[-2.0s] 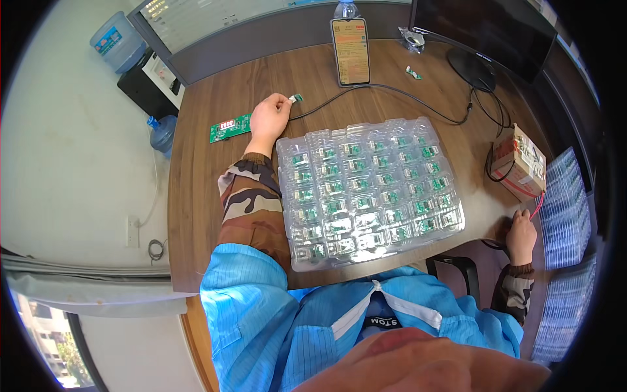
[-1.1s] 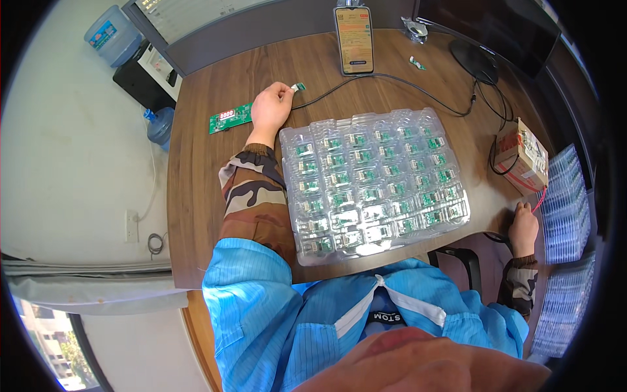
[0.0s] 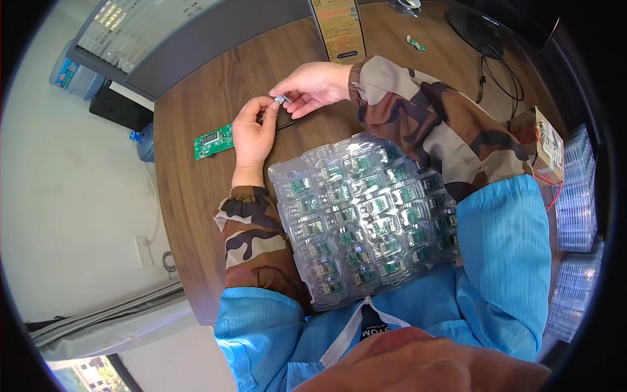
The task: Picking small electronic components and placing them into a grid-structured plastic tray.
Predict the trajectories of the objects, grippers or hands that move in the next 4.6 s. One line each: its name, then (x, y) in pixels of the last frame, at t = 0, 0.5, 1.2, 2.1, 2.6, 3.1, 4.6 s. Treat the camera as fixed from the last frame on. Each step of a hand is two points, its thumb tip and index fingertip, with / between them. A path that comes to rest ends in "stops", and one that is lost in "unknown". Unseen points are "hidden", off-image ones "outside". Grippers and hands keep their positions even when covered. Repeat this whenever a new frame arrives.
small green circuit module with white socket: (283, 99) (287, 102) (360, 86) (374, 94) stops
small green circuit module with white socket: hidden hidden hidden hidden (441, 221) (404, 172) (284, 86)
right hand: (276, 95)/(281, 103) (279, 98)/(283, 103) (347, 89)/(350, 93) (461, 232)/(458, 224) (453, 227)/(445, 217) (415, 173)/(416, 172) (293, 85)/(291, 84)

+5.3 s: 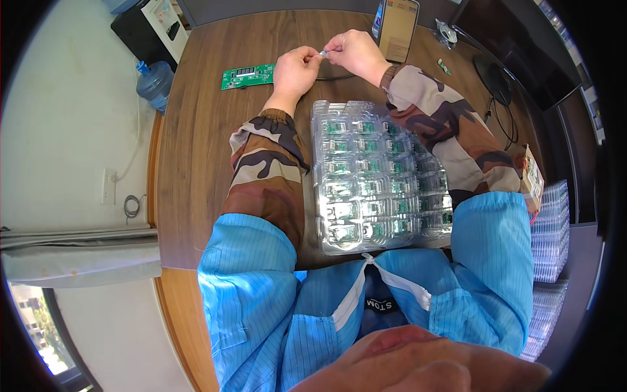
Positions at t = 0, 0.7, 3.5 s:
left hand: (318, 59)/(314, 62) (311, 58)/(309, 61) (305, 64)/(304, 66)
right hand: (333, 55)/(332, 53) (503, 221)/(505, 217) (511, 190)/(515, 182)

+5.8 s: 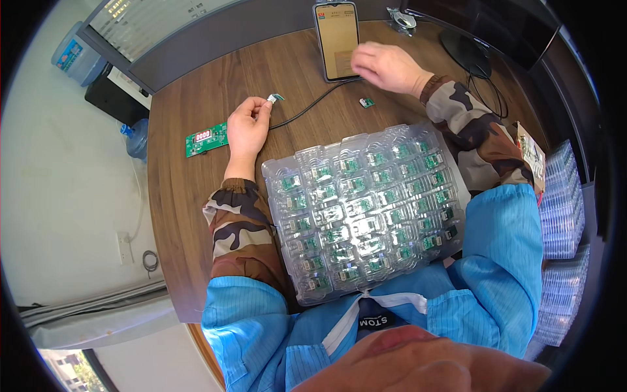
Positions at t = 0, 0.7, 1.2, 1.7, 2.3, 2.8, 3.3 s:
small green circuit module with white socket: (366, 103) (472, 139) (528, 170) hidden hidden hidden hidden
small green circuit module with white socket: hidden (265, 99) (251, 96) (251, 93) (265, 92) (270, 89) (272, 92)
white test cable plug: hidden (260, 101) (247, 97) (247, 95) (259, 95) (264, 92) (267, 94)
right hand: (360, 70)/(358, 61) (376, 94)/(372, 93) (522, 174)/(522, 167) (567, 219)/(569, 214) (570, 220)/(572, 217) (500, 162)/(496, 153) (436, 127)/(428, 120)

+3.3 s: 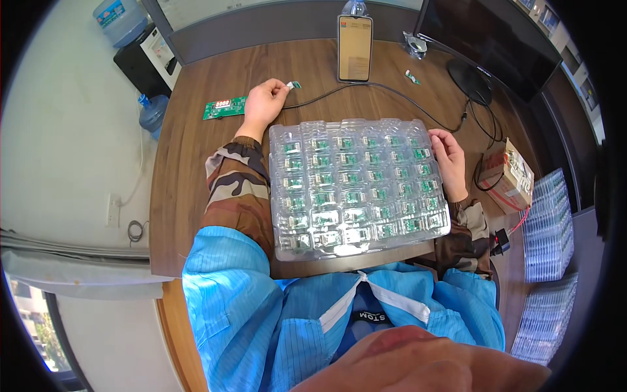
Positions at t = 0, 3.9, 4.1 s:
right hand: (434, 140)/(428, 134) (430, 151)/(421, 142) (429, 152)/(421, 141)

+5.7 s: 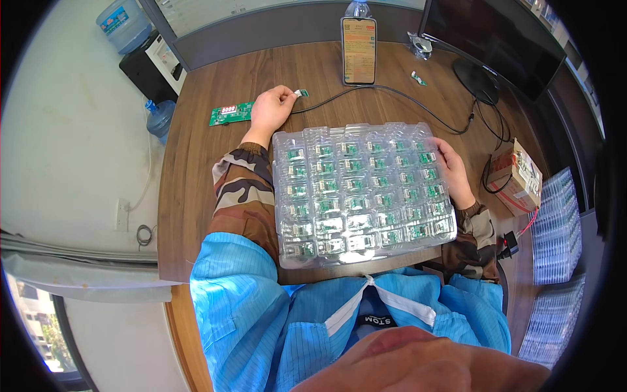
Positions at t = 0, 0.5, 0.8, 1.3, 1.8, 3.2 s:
small green circuit module with white socket: (302, 92) (302, 93) (308, 90) (303, 91) (307, 91) (367, 105)

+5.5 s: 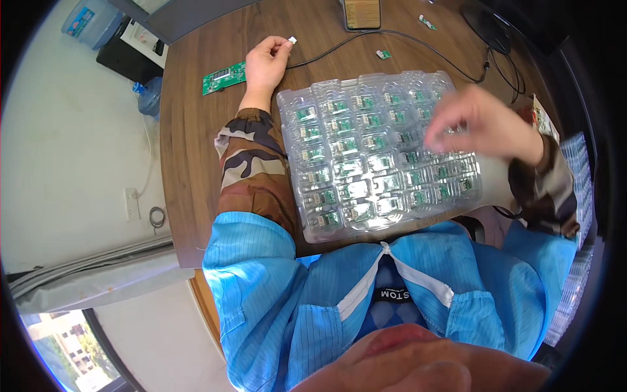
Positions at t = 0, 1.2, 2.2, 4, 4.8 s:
small green circuit module with white socket: (434, 148) (292, 31) (287, 36) hidden (300, 45)
right hand: (438, 149)/(430, 144) (299, 33)/(298, 32) (536, 198)/(539, 190) (527, 197)/(526, 191) (524, 201)/(524, 192)

